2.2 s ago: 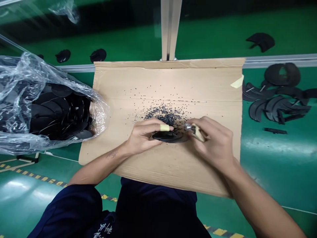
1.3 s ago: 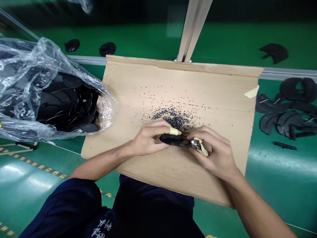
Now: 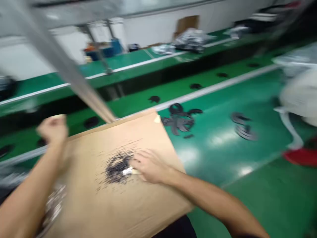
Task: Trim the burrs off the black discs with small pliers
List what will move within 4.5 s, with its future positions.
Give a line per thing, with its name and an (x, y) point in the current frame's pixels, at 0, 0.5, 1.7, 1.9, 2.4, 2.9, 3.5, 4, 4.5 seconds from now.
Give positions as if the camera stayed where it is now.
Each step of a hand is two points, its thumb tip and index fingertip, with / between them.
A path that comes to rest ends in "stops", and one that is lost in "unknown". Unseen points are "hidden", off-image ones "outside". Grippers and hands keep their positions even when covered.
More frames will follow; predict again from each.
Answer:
small pliers with yellow taped handles: (130, 171) (126, 173) (135, 154) (135, 150) (135, 151) (132, 156) (130, 158) (128, 167) (130, 169)
black plastic disc: hidden hidden hidden hidden (71, 164) (117, 166) (116, 166) (119, 168) (113, 176)
curved black plastic piece: hidden hidden (123, 156) (125, 152) (126, 161) (125, 167) (123, 167) (122, 168) (117, 174)
right hand: (135, 173)/(130, 166) (134, 173)/(130, 167) (125, 155)/(127, 154) (123, 154)/(129, 151) (120, 157)/(127, 153) (117, 163)/(127, 159) (116, 165)/(125, 160) (122, 168)/(120, 166) (122, 172)/(120, 171)

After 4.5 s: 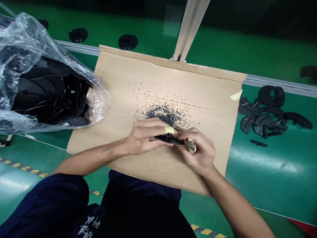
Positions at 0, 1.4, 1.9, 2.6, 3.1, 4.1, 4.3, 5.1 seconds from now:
small pliers with yellow taped handles: (191, 146) (187, 129) (184, 136) (188, 134) (186, 138) (186, 133) (187, 134) (183, 137)
black plastic disc: (168, 139) (164, 128) (166, 131) (167, 132) (168, 133) (170, 128) (170, 131) (169, 136)
curved black plastic piece: (174, 141) (170, 129) (171, 132) (173, 134) (174, 135) (174, 131) (174, 134) (173, 139)
left hand: (172, 142)/(180, 132) (172, 134)/(174, 124) (171, 137)/(174, 128) (173, 140)/(176, 130) (170, 137)/(170, 127) (161, 127)/(171, 122) (163, 129)/(172, 124) (162, 131)/(172, 129)
right hand: (175, 140)/(178, 140) (183, 129)/(185, 117) (178, 137)/(178, 125) (183, 133)/(180, 125) (176, 136)/(177, 128) (184, 136)/(184, 121) (184, 136)/(184, 122) (183, 139)/(179, 127)

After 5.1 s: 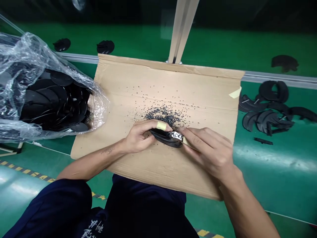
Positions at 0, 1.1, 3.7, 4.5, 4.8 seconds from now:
small pliers with yellow taped handles: (181, 138) (188, 131) (190, 113) (180, 121) (178, 125)
black plastic disc: (166, 138) (154, 51) (111, 50) stops
curved black plastic piece: (170, 141) (157, 54) (115, 51) stops
black plastic disc: hidden hidden (130, 106) (157, 124) (156, 129)
curved black plastic piece: hidden hidden (177, 132) (167, 136) (162, 136)
left hand: (161, 133)/(170, 130) (154, 37)/(156, 43) (115, 99)/(125, 96) (161, 123)/(161, 115) (161, 124)/(161, 116)
right hand: (182, 140)/(177, 129) (188, 132)/(186, 123) (184, 121)/(166, 113) (175, 119)/(168, 124) (160, 130)/(168, 130)

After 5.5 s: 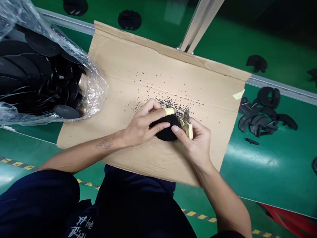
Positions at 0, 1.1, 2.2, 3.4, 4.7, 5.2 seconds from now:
small pliers with yellow taped handles: (187, 124) (186, 135) (188, 124) (183, 129) (177, 138) (189, 125)
black plastic disc: (166, 126) (167, 128) (160, 122) (159, 126) (166, 124) (168, 126)
curved black plastic piece: (170, 133) (172, 130) (166, 123) (165, 126) (170, 125) (172, 127)
left hand: (170, 124)/(178, 110) (170, 132)/(178, 120) (172, 128)/(174, 117) (171, 131)/(174, 121) (168, 123)/(174, 119) (164, 123)/(173, 123)
right hand: (171, 125)/(175, 125) (173, 129)/(173, 129) (184, 122)/(181, 116) (183, 125)/(178, 124) (179, 128)/(174, 129) (190, 121)/(184, 115)

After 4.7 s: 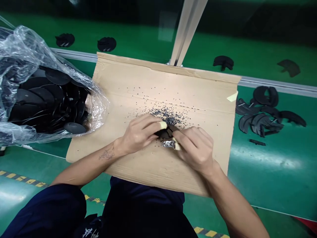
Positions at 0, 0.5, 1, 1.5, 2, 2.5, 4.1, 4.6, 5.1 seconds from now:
small pliers with yellow taped handles: (173, 144) (184, 131) (183, 134) (182, 136) (182, 137) (186, 129) hidden hidden (180, 132)
black plastic disc: (165, 132) (167, 133) (166, 135) (167, 137) (167, 139) (161, 131) (130, 45) stops
curved black plastic piece: (169, 132) (171, 134) (170, 137) (171, 139) (172, 141) (168, 131) (131, 46) stops
left hand: (163, 131)/(168, 126) (160, 131)/(167, 130) (160, 132)/(163, 133) (161, 135)/(164, 135) (162, 137)/(164, 136) (162, 133)/(168, 125) unknown
right hand: (175, 135)/(169, 135) (185, 127)/(178, 122) (183, 129)/(176, 124) (181, 128)/(176, 124) (183, 131)/(176, 130) (189, 126)/(181, 121) unknown

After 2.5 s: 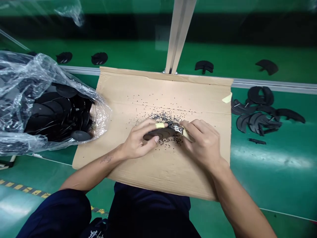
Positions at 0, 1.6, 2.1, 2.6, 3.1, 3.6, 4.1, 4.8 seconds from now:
small pliers with yellow taped handles: (183, 132) hidden hidden (175, 134) (179, 127) (180, 133) (181, 136) (182, 131)
black plastic disc: (159, 134) (129, 60) stops
curved black plastic piece: (166, 134) (130, 60) stops
black plastic disc: hidden hidden hidden hidden hidden (141, 120) (162, 138) (155, 131)
curved black plastic piece: hidden hidden hidden (151, 136) (157, 138) (160, 140) (170, 144) (162, 142)

